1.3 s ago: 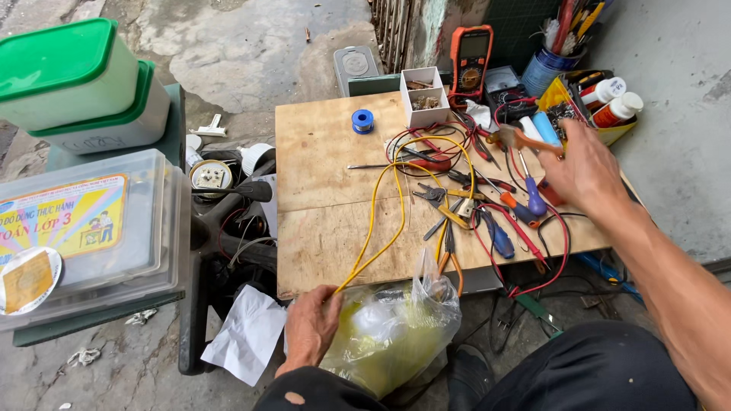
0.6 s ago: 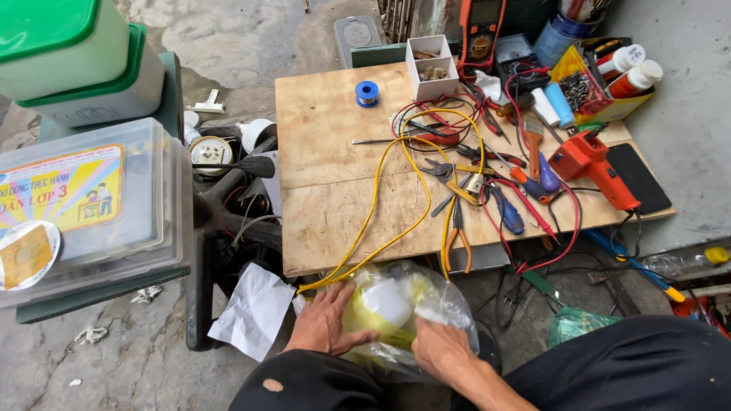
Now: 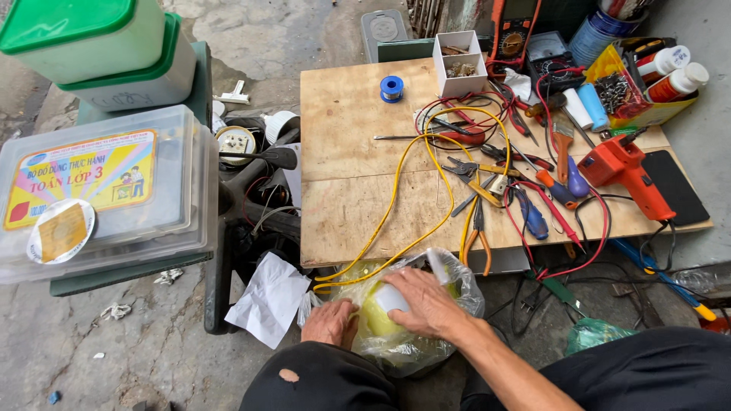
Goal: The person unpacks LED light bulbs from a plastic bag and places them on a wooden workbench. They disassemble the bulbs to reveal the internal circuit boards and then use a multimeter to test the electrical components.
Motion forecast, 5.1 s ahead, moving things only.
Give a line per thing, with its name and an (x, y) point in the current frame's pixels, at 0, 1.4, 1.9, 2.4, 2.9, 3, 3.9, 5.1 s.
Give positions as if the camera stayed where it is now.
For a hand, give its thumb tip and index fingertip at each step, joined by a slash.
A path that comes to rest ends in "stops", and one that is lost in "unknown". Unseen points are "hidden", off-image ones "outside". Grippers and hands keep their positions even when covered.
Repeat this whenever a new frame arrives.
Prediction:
clear plastic bag with yellow liner: (411, 314) (397, 309) (402, 310) (395, 311) (392, 318) (394, 319) (396, 291) (396, 291)
translucent bulb cover: (393, 299) (381, 153) stops
large LED bulb base with white circuit board: hidden hidden hidden hidden (398, 300) (407, 300) (453, 184) (425, 172)
left hand: (359, 323)/(358, 313) (376, 304)/(379, 293) (369, 315)/(362, 290) (361, 301)/(353, 308) (363, 299)/(357, 277) (363, 306)/(359, 281) (436, 216)/(437, 174) (410, 187)/(409, 164)
right hand: (391, 321)/(385, 286) (400, 293)/(397, 300) (394, 295)/(393, 289) (366, 286)/(369, 292) (402, 319)/(417, 293) (415, 321)/(431, 284) (464, 204)/(465, 175) (445, 181)/(433, 171)

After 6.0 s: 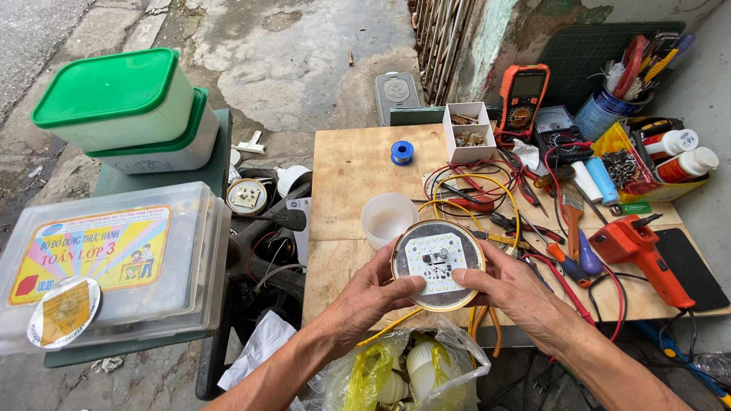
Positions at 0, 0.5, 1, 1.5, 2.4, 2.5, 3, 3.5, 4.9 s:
clear plastic bag with yellow liner: (402, 371) (402, 371) (402, 371) (402, 371) (402, 371) (402, 371) (402, 371) (403, 402) hidden
translucent bulb cover: (388, 219) (388, 219) (388, 219) (388, 219) (347, 156) (349, 157) (348, 149) stops
large LED bulb base with white circuit board: (437, 265) (444, 253) (441, 256) (437, 248) stops
left hand: (422, 287)/(423, 243) (399, 265)/(387, 234) (352, 269)/(341, 243) (376, 271)/(381, 240) (347, 181)/(348, 184) (348, 185)/(349, 173) (394, 287)/(400, 273) (434, 318)/(466, 307) (501, 312)/(497, 311)
right hand: (456, 277)/(445, 252) (459, 266)/(465, 238) (458, 264)/(459, 227) (465, 265)/(474, 220) (456, 313)/(451, 276) (458, 312)/(452, 277) (467, 326)/(468, 299) (601, 374)/(612, 394) unknown

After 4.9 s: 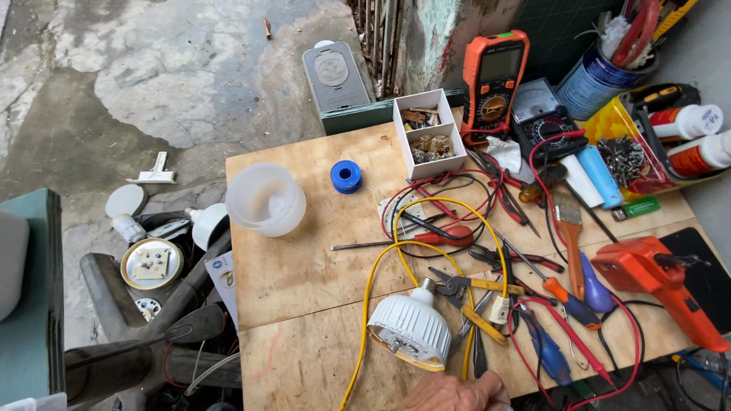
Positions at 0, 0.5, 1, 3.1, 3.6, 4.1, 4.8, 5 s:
left hand: outside/(495, 407) outside outside unknown

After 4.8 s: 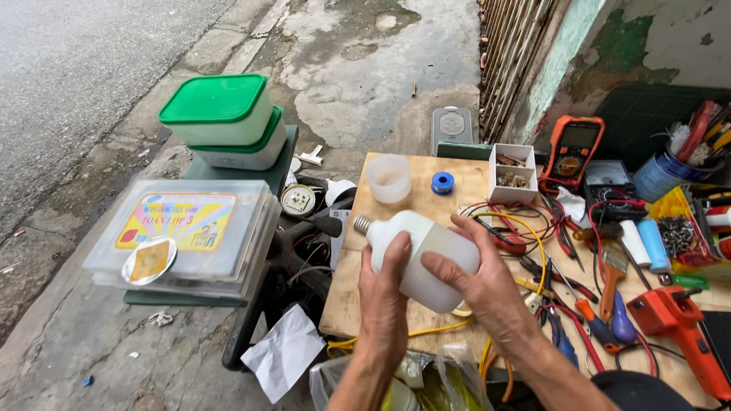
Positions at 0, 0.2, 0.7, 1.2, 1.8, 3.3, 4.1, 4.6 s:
LED bulb base with scorched circuit board: (392, 237) (392, 244) (395, 251) (393, 259) (394, 266) (363, 257) (365, 263) (365, 265)
frosted white bulb cover: (442, 268) (437, 266) (438, 268) (443, 282) (447, 283) (450, 280) (481, 260) (477, 263)
left hand: (400, 245)/(397, 237) (391, 246)/(393, 242) (387, 241)/(401, 239) (389, 257)/(388, 238) (405, 283)/(401, 246) (322, 246)/(349, 240) (324, 263)/(374, 250) (325, 263)/(377, 250)
right hand: (431, 266)/(453, 222) (416, 280)/(444, 236) (415, 301)/(447, 242) (436, 285)/(445, 248) (429, 311)/(457, 256) (429, 328)/(466, 251) (488, 271)/(505, 233) (483, 273)/(497, 232)

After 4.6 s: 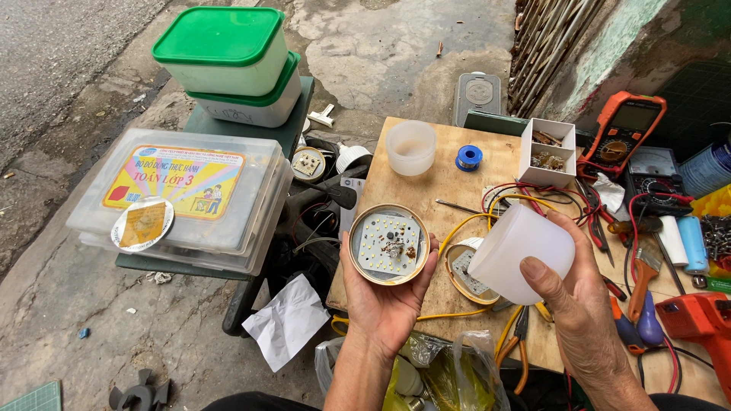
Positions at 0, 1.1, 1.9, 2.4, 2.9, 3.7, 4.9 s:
large LED bulb base with white circuit board: (471, 271) (471, 271) (471, 271) (471, 271) (471, 271) (471, 271) (507, 157)
LED bulb base with scorched circuit board: (388, 244) (395, 239) (394, 244) (396, 241) (396, 226) (434, 218) (437, 209)
frosted white bulb cover: (522, 255) (509, 261) (507, 263) (506, 261) (458, 169) stops
left hand: (343, 239)/(401, 228) (351, 233)/(382, 222) (345, 240)/(397, 229) (348, 238)/(394, 228) (383, 208)/(386, 223) (427, 192)/(412, 215) (459, 313)/(438, 296)
right hand: (533, 268)/(546, 220) (515, 271)/(532, 226) (512, 272)/(529, 228) (509, 270)/(527, 227) (447, 208)/(467, 145) (450, 193)/(466, 145) (507, 169)/(532, 141)

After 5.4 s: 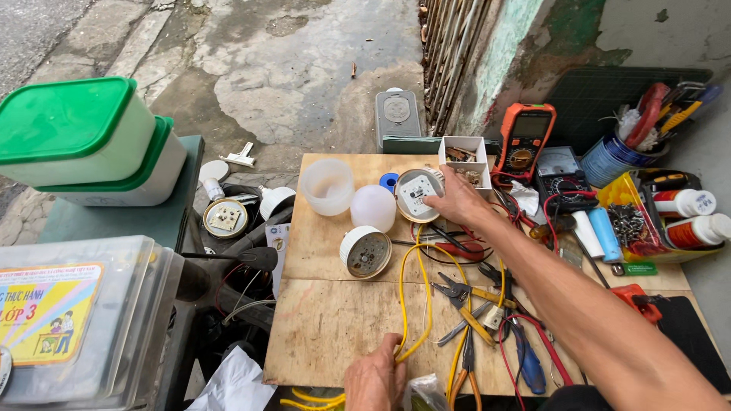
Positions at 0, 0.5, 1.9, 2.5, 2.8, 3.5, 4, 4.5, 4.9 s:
yellow power cord with plug: (411, 325) (405, 271) (347, 260) (335, 265) (339, 268) (332, 276) (291, 233) (372, 316) (481, 333)
metal tweezers: (453, 332) (453, 332) (453, 332) (507, 393) (522, 391) (487, 380) (454, 370) stops
orange-handled needle-nose pliers: (467, 371) (467, 371) (467, 371) (467, 371) (467, 371) (467, 371) (500, 350) outside hidden
left hand: (404, 367)/(400, 346) (412, 321)/(415, 293) (311, 310)/(317, 355) (244, 280)/(260, 286) (287, 304)/(301, 312) (306, 324)/(296, 371) outside unknown
right hand: (426, 202)/(441, 172) (439, 313)/(413, 243) (453, 317)/(464, 314) (533, 380)/(523, 376) (530, 387)/(520, 383) (506, 354)/(511, 368) (487, 309)/(485, 296) outside (494, 344)/(480, 392)

